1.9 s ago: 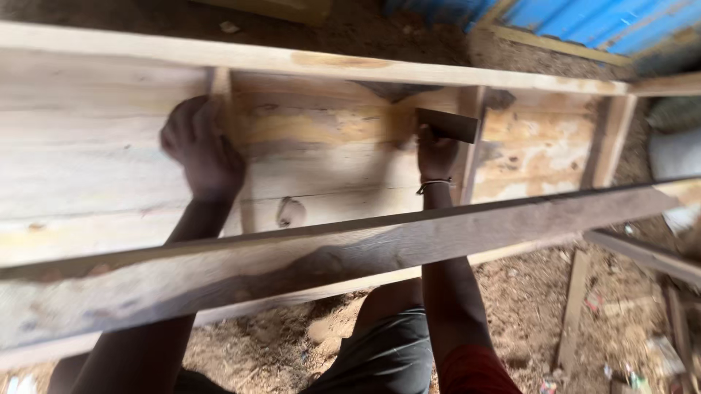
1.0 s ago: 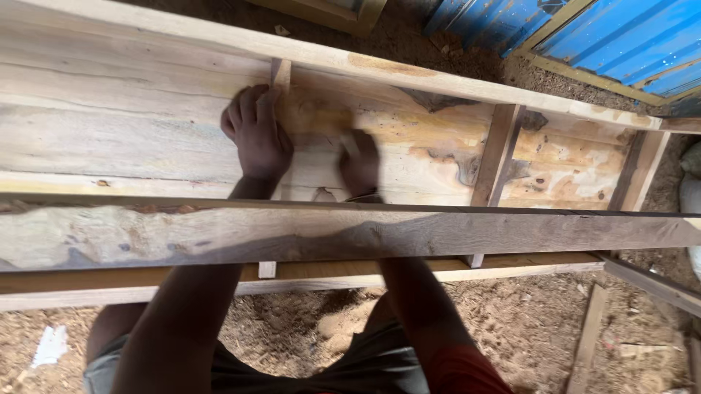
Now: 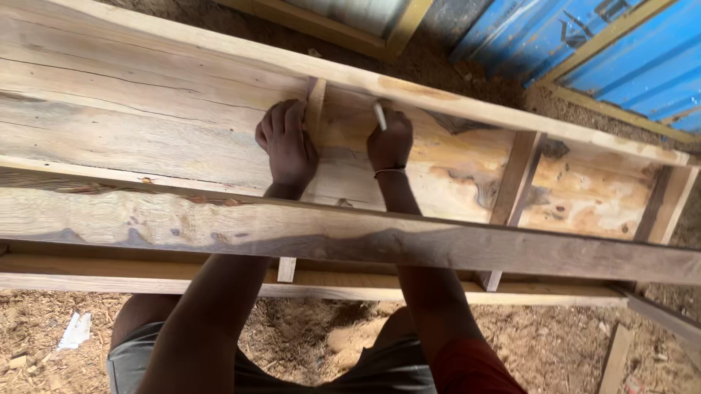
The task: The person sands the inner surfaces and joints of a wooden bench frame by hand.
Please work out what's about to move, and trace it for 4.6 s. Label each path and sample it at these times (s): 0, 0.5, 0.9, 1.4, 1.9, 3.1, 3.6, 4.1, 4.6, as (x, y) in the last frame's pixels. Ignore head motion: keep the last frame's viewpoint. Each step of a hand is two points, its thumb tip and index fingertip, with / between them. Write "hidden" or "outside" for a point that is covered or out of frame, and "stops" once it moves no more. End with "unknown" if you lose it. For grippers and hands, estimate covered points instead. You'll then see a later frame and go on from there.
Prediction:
folded piece of sandpaper: (380, 116) (343, 143) (329, 177) (329, 146) (330, 150) (340, 151) (327, 215) (347, 196) (374, 200)
right hand: (380, 123)/(377, 110) (341, 139)/(333, 117) (335, 162)/(326, 148) (337, 135)/(326, 123) (346, 132)/(329, 112) (349, 137)/(337, 121) (337, 197)/(323, 185) (348, 183)/(341, 166) (372, 183)/(368, 169)

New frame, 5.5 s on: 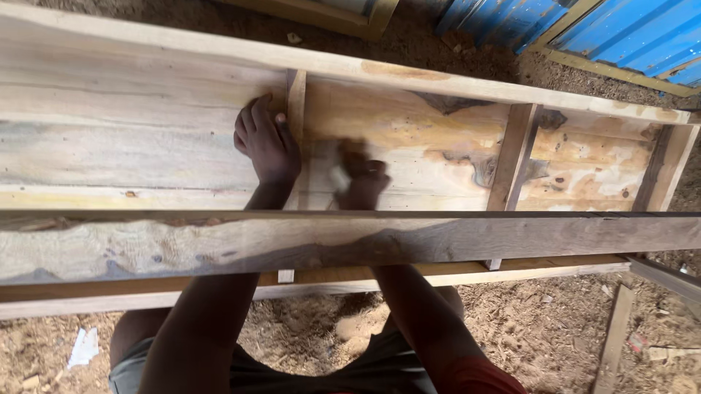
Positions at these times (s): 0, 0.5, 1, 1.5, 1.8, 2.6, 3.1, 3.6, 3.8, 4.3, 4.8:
folded piece of sandpaper: (344, 175) (322, 176) (320, 174) (336, 237) (351, 272) (345, 233) (304, 207) (292, 206) (291, 207) (338, 217) (361, 217)
left hand: (279, 115)/(267, 96) (276, 116)/(264, 95) (276, 112)/(262, 93) (273, 100)/(253, 86) (290, 162)/(274, 147) (338, 276)/(337, 259) (289, 243)/(278, 223) (261, 231)/(252, 211) (256, 231)/(253, 208) (306, 180)/(308, 171) (298, 179)/(299, 171)
right hand: (343, 185)/(352, 163) (322, 175)/(327, 148) (318, 160)/(308, 150) (330, 228)/(317, 212) (355, 265)/(357, 238) (339, 228)/(348, 211) (311, 223)/(315, 218) (286, 208)/(291, 198) (287, 210)/(291, 200) (327, 206)/(332, 197) (352, 205)/(357, 194)

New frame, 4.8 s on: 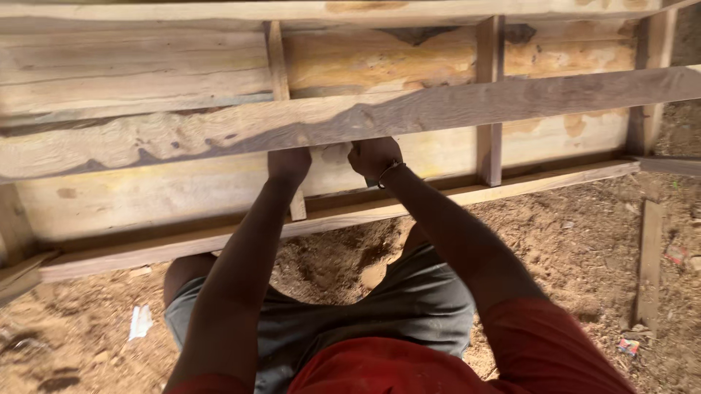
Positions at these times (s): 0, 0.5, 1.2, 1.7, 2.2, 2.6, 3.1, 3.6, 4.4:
folded piece of sandpaper: (364, 164) (389, 159) (397, 154) (402, 151) (420, 146) (416, 153) hidden hidden hidden
left hand: (302, 140)/(302, 133) (300, 144)/(299, 138) (306, 137)/(293, 112) (306, 134)/(290, 108) (302, 138)/(288, 111) (311, 136)/(290, 111) (306, 141)/(290, 118) (305, 137)/(289, 114) (307, 137)/(287, 113)
right hand: (353, 154)/(357, 144) (382, 153)/(385, 149) (401, 148)/(407, 147) (406, 153)/(405, 145) (417, 142)/(420, 139) (415, 154)/(417, 146) (411, 148)/(406, 131) (435, 142)/(433, 125) (453, 130)/(464, 119)

